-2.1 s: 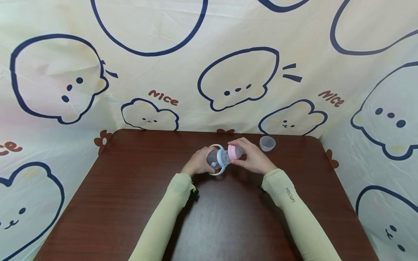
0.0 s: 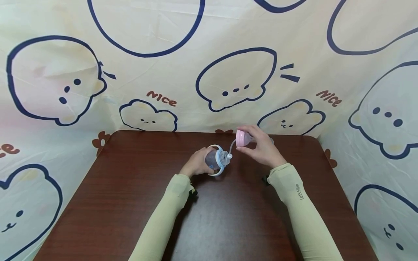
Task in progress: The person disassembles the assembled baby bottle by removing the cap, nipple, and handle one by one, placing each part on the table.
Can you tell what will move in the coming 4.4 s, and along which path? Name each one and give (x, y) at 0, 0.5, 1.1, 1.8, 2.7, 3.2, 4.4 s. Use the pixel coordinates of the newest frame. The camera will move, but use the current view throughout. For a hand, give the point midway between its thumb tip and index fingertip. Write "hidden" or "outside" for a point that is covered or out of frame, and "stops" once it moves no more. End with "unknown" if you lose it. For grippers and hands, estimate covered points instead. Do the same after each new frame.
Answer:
pink nipple collar with straw: (243, 138) (246, 134) (243, 128) (238, 131) (239, 139) (239, 142) (239, 144)
right hand: (234, 139) (237, 135) (235, 128) (231, 129) (232, 137) (232, 140) (233, 142)

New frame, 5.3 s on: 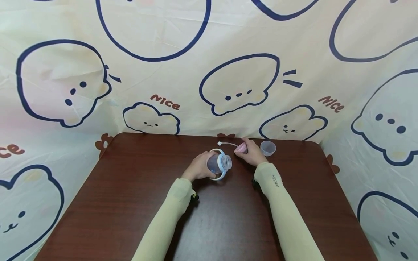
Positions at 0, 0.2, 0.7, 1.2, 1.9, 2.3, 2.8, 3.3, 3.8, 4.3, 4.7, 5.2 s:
blue and white handle ring: (221, 163) (221, 163) (220, 163) (221, 164) (220, 163) (221, 162) (221, 162) (228, 159) (235, 156) (242, 154) (247, 153) (262, 149)
right hand: (235, 146) (235, 146) (233, 145) (227, 145) (213, 159) (213, 159) (213, 159) (220, 156) (227, 153) (234, 151) (239, 151) (255, 146)

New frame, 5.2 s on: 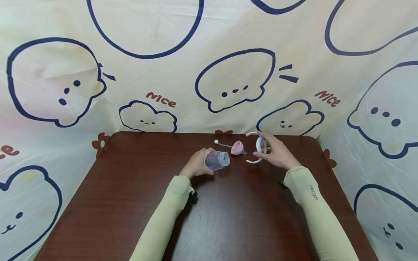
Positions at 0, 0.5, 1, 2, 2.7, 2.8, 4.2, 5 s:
blue and white handle ring: (259, 146) (272, 142) (277, 141) (281, 145) stops
right hand: (252, 143) (264, 139) (270, 138) (273, 141) (273, 142) (273, 142) stops

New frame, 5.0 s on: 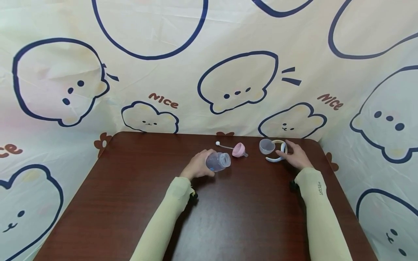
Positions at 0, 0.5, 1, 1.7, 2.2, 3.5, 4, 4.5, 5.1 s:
clear baby bottle body: (218, 162) (218, 161) (218, 161) (218, 163) (223, 159) (227, 156) stops
left hand: (212, 166) (212, 165) (212, 166) (213, 166) (218, 161) (226, 158) stops
right hand: (278, 145) (275, 136) (236, 147) (220, 162) (224, 158) (224, 151) stops

